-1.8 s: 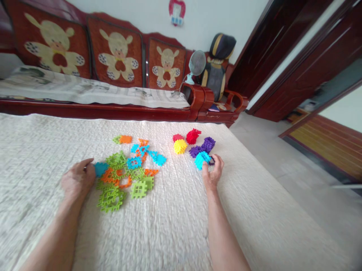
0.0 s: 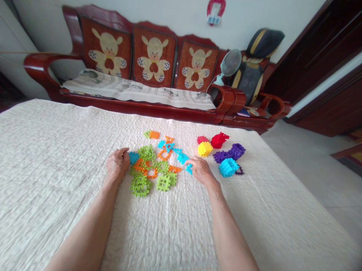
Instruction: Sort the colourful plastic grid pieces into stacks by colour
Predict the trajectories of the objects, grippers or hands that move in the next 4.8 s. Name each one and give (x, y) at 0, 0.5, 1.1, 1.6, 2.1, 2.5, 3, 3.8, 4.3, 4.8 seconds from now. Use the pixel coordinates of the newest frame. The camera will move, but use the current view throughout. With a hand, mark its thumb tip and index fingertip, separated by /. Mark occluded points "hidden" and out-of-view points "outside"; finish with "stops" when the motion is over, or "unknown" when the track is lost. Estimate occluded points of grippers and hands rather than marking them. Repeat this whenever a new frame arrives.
blue square frame piece: (189, 169) (192, 166) (188, 167) (216, 162) (230, 162) stops
solid blue square piece: (162, 145) (162, 145) (162, 145) (162, 145) (162, 145) (162, 145) (162, 145) (162, 145) (161, 144) (172, 143)
left hand: (125, 152)/(128, 150) (125, 152)/(128, 150) (122, 171)/(124, 166) (124, 176)/(126, 170) stops
right hand: (194, 166)/(183, 163) (188, 168)/(196, 163) (185, 171)/(192, 166) (213, 169)/(218, 160) (232, 165)/(235, 160) (230, 166)/(234, 160) (197, 171)/(193, 163) (170, 154)/(169, 149) (160, 148)/(160, 142) (169, 146)/(169, 137)

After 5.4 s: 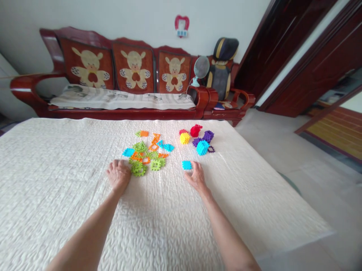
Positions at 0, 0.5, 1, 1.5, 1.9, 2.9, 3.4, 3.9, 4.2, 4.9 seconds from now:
solid blue square piece: (187, 165) (188, 165) (204, 145) stops
solid blue square piece: (128, 152) (128, 152) (128, 152) (128, 152) (128, 152) (128, 152) (128, 152) (130, 151) (130, 153) (159, 153)
orange square grid piece: (137, 157) (137, 157) (137, 157) (137, 157) (137, 157) (137, 157) (137, 157) (137, 157) (137, 157) (166, 155)
left hand: (125, 166)/(125, 163) (125, 166)/(125, 163) (125, 165)/(125, 163) (125, 165)/(125, 163) (126, 166)/(125, 162) (124, 166)/(125, 162) (122, 165)/(124, 160) (129, 153)/(126, 152) (128, 153)/(127, 154) (157, 150)/(156, 155)
right hand: (186, 171)/(189, 161) (185, 169)/(189, 163) (204, 147)/(209, 142) (204, 145)/(209, 140) (188, 166)/(187, 160) (183, 168)/(181, 165) stops

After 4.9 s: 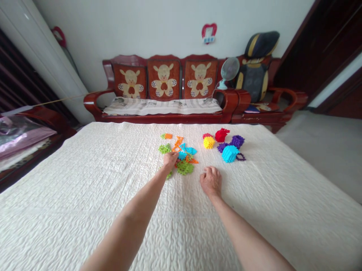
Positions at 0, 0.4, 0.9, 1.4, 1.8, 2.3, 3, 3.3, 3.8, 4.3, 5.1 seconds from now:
solid blue square piece: (182, 156) (178, 155) (178, 155) (178, 155) (184, 151) (204, 168) (204, 167) (206, 168) (233, 150) stops
left hand: (179, 152)/(178, 157) (159, 158)/(162, 161) (159, 162)/(160, 162) stops
right hand: (206, 174)/(204, 170) (206, 174)/(204, 170) (206, 174)/(204, 170) (180, 158)/(179, 151) (185, 156)/(184, 145) (211, 176)/(208, 158) (202, 171)/(205, 166) (205, 172)/(207, 167) (231, 153)/(236, 146) (231, 151)/(235, 145) (196, 154)/(196, 152)

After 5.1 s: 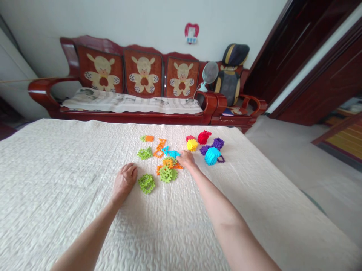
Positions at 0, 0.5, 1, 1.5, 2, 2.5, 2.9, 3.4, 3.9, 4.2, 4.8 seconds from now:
solid blue square piece: (175, 154) (182, 156) (188, 163) (192, 159) (214, 153) stops
blue triangle piece: (169, 154) (169, 154) (169, 154) (169, 154) (169, 154) (169, 154) (169, 154) (169, 152) (189, 159) (193, 168) (194, 167)
right hand: (179, 157)/(179, 155) (185, 155)/(184, 155) (187, 166)/(192, 163) (191, 161)/(194, 158) (216, 153)/(219, 150) (216, 152)/(220, 148) (194, 160)/(191, 156) (171, 154)/(172, 152) (191, 162)/(188, 159) (195, 172)/(193, 164) (195, 172)/(191, 165)

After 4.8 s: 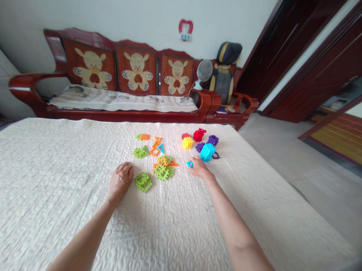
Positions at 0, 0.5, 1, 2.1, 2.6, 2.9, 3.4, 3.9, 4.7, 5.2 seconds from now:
blue triangle piece: (190, 164) (190, 166) (192, 160) (203, 153) hidden hidden hidden hidden hidden hidden
blue triangle piece: (161, 148) (161, 148) (161, 148) (161, 148) (161, 146) (166, 146) (186, 168) stops
left hand: (133, 169)/(134, 168) (132, 169)/(134, 168) (132, 169)/(134, 168) (133, 169)/(134, 168) (132, 168)/(134, 168) (132, 169)/(135, 168) (129, 177)/(132, 175) (127, 183)/(131, 177) stops
right hand: (191, 169)/(188, 162) (189, 171)/(189, 163) (190, 165)/(193, 156) (197, 150)/(197, 145) (160, 151)/(161, 148) (168, 150)/(168, 146) (186, 172)/(186, 168) (185, 176)/(185, 165) stops

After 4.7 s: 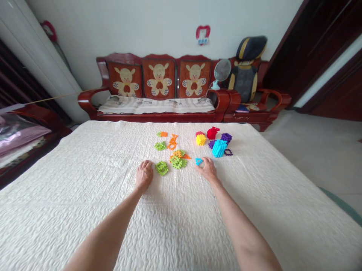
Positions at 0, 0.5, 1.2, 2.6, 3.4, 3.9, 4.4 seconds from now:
blue triangle piece: (199, 161) (198, 163) (221, 144) stops
right hand: (197, 166)/(200, 159) (196, 167)/(199, 161) (216, 146)/(222, 140) (206, 172)/(204, 168) stops

